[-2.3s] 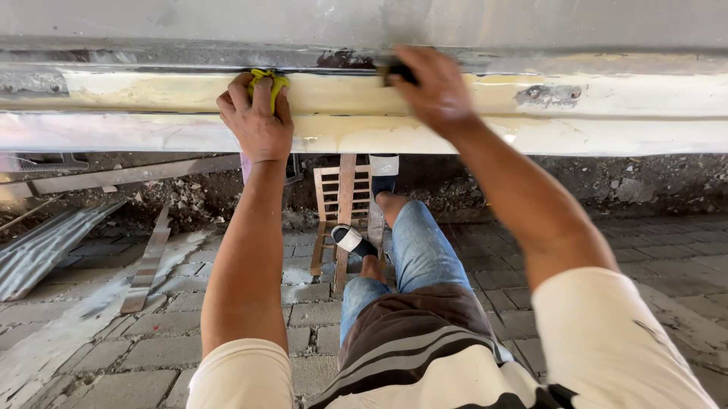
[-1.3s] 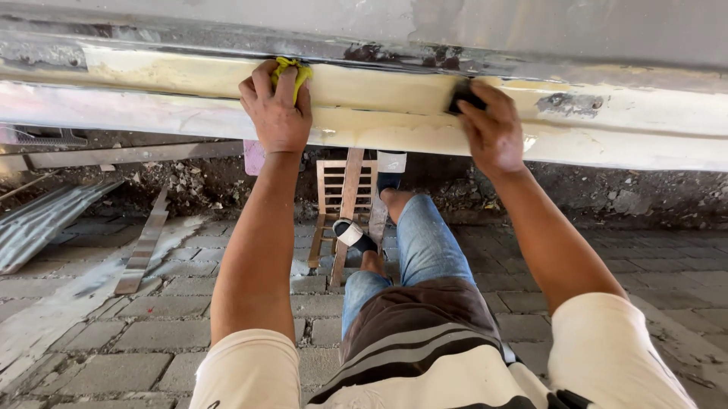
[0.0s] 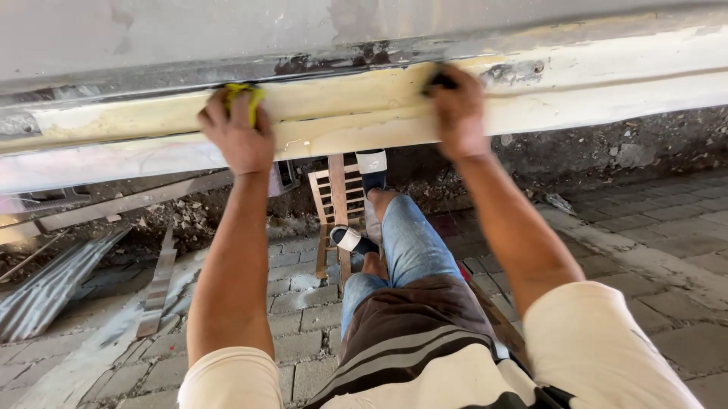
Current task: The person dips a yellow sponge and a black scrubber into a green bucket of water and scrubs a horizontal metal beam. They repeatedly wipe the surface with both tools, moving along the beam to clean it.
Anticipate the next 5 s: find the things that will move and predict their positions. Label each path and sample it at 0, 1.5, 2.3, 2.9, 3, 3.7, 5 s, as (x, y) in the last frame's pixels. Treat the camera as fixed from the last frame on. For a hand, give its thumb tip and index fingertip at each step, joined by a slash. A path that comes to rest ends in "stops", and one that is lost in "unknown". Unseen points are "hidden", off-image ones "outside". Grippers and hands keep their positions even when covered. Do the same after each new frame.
yellow sponge: (245, 98) (292, 92) (289, 88) (287, 91) (252, 96) (220, 97) (216, 97)
black scrubber pad: (439, 81) (469, 64) (340, 84) (305, 83) (319, 89) (343, 78) (300, 85)
left hand: (259, 103)/(250, 91) (303, 105)/(297, 90) (301, 105)/(293, 89) (296, 108)/(289, 94) (271, 108)/(261, 94) (232, 103)/(216, 91) (230, 103)/(214, 92)
right hand: (433, 93)/(431, 83) (444, 78)/(443, 72) (356, 99)/(353, 91) (333, 108)/(326, 101) (339, 107)/(330, 98) (343, 96)/(335, 89) (306, 102)/(299, 94)

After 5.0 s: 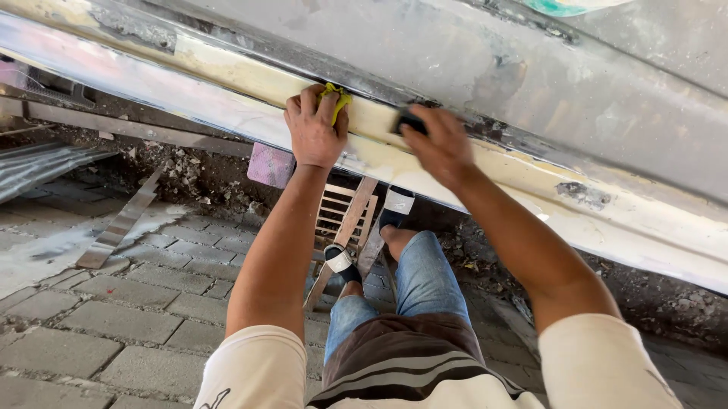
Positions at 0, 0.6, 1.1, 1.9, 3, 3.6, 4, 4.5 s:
yellow sponge: (334, 99) (335, 102) (339, 101) (339, 102) (347, 103) (345, 105) (345, 103) (357, 106)
black scrubber pad: (408, 123) (391, 135) (443, 148) (468, 159) (394, 132) (379, 130) (449, 154) (496, 166)
left hand: (342, 109)/(336, 94) (340, 111)/(336, 95) (343, 110)/(340, 97) (342, 114)/(340, 99) (354, 116)/(350, 100) (352, 118)/(347, 101) (353, 118)/(349, 102) (355, 122)/(358, 103)
right hand: (405, 138)/(405, 130) (394, 150)/(391, 135) (431, 164)/(427, 146) (465, 174)/(465, 157) (402, 156)/(403, 136) (397, 154)/(395, 134) (449, 172)/(451, 155) (480, 175)/(479, 161)

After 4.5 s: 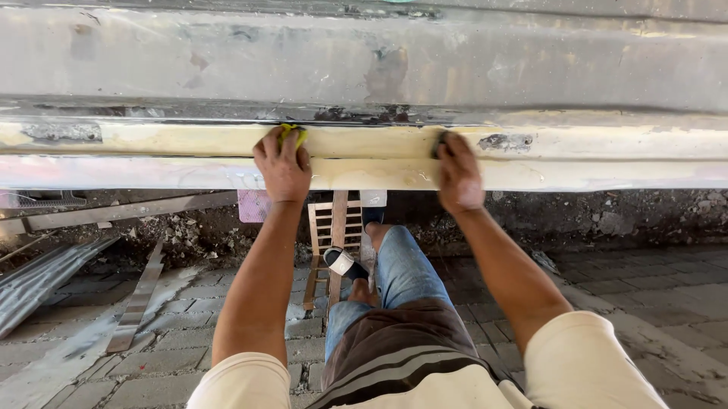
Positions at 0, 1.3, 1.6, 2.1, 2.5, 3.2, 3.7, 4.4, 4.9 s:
yellow sponge: (293, 134) (313, 134) (314, 134) (315, 136) (315, 136) (281, 135) (269, 139) (242, 154) (238, 152)
black scrubber pad: (441, 145) (385, 137) (486, 144) (421, 151) (353, 157) (359, 163) (317, 164) (370, 176) (328, 167)
left hand: (298, 148)/(293, 131) (320, 148)/(318, 131) (317, 148)/(317, 133) (320, 151)/(322, 133) (319, 151)/(319, 134) (294, 149)/(291, 135) (277, 151)/(270, 135) (259, 164)/(248, 148) (249, 165)/(237, 150)
right hand: (431, 158)/(424, 145) (411, 159)/(407, 141) (464, 162)/(459, 146) (423, 176)/(410, 164) (373, 179)/(368, 173) (368, 184)/(364, 176) (340, 184)/(332, 175) (362, 192)/(362, 183) (330, 185)/(327, 174)

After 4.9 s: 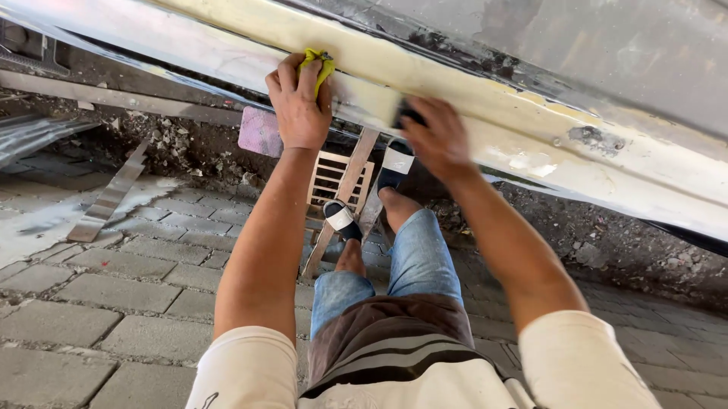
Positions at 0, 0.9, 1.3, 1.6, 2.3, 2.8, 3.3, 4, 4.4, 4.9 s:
yellow sponge: (317, 65) (314, 64) (319, 64) (315, 67) (320, 67) (319, 69) (322, 68) (317, 67) (471, 109) (332, 40)
black scrubber pad: (407, 115) (352, 106) (465, 150) (355, 117) (389, 107) (368, 96) (349, 96) (371, 103) (551, 156) (560, 158)
left hand: (323, 84)/(319, 61) (322, 83)/(317, 61) (323, 83)/(320, 61) (322, 84)/(319, 63) (322, 85)/(320, 62) (322, 84)/(320, 63) (321, 84)/(318, 61) (323, 83)/(318, 62) (456, 128)/(464, 107) (347, 57)/(346, 33)
right hand: (401, 136)/(404, 122) (376, 129)/(373, 118) (455, 160)/(452, 153) (382, 140)/(374, 130) (390, 128)/(391, 110) (380, 122)/(383, 106) (372, 116)/(372, 104) (390, 123)/(393, 113) (539, 162)/(551, 162) (548, 162)/(558, 161)

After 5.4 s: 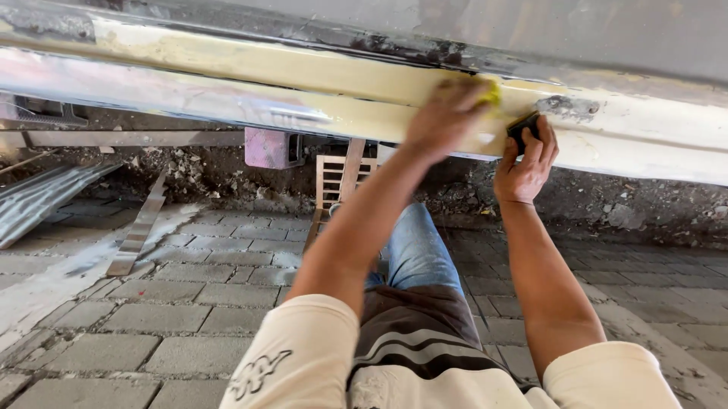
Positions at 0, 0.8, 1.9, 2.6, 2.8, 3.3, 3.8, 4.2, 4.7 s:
yellow sponge: (487, 92) (218, 45) (285, 51) (280, 50) (282, 47) (283, 49) (283, 53) (287, 51) (373, 68)
black scrubber pad: (523, 128) (412, 111) (385, 99) (517, 96) (451, 82) (474, 87) (486, 95) (529, 105) (523, 103)
left hand: (461, 114)/(474, 101) (227, 69)/(224, 48) (288, 78)/(289, 58) (289, 77)/(290, 57) (288, 75)/(288, 54) (287, 78)/(288, 57) (290, 79)/(291, 58) (296, 80)/(297, 58) (375, 97)/(380, 78)
right hand: (510, 136)/(523, 131) (402, 125)/(403, 112) (386, 118)/(389, 105) (483, 100)/(485, 96) (454, 92)/(455, 89) (472, 84)/(480, 86) (475, 91)/(484, 94) (488, 97)/(497, 99) (479, 101)/(490, 100)

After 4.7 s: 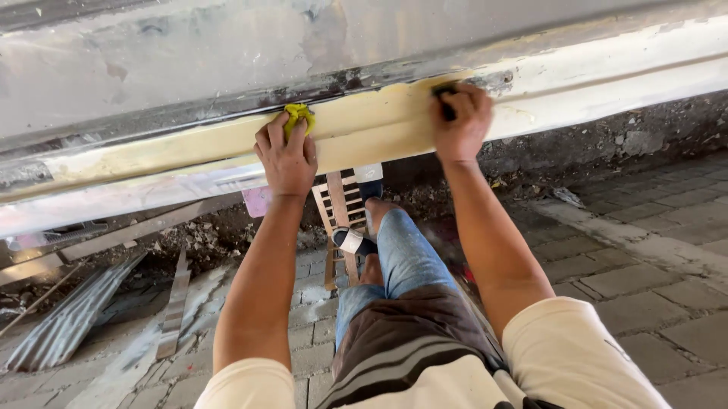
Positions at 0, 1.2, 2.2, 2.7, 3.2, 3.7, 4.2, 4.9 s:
yellow sponge: (298, 116) (278, 125) stops
black scrubber pad: (445, 98) (370, 113) (418, 107) (435, 102) (426, 103) (385, 103) (322, 123) (398, 107)
left hand: (310, 139)/(307, 122) (288, 140)/(279, 128) (289, 142)/(282, 131) stops
right hand: (406, 109)/(413, 105) (376, 111)/(383, 107) (400, 108)/(411, 106) (407, 109)/(415, 106) (397, 110)/(404, 106) (372, 112)/(378, 106) (331, 127)/(337, 121) (381, 120)/(385, 116)

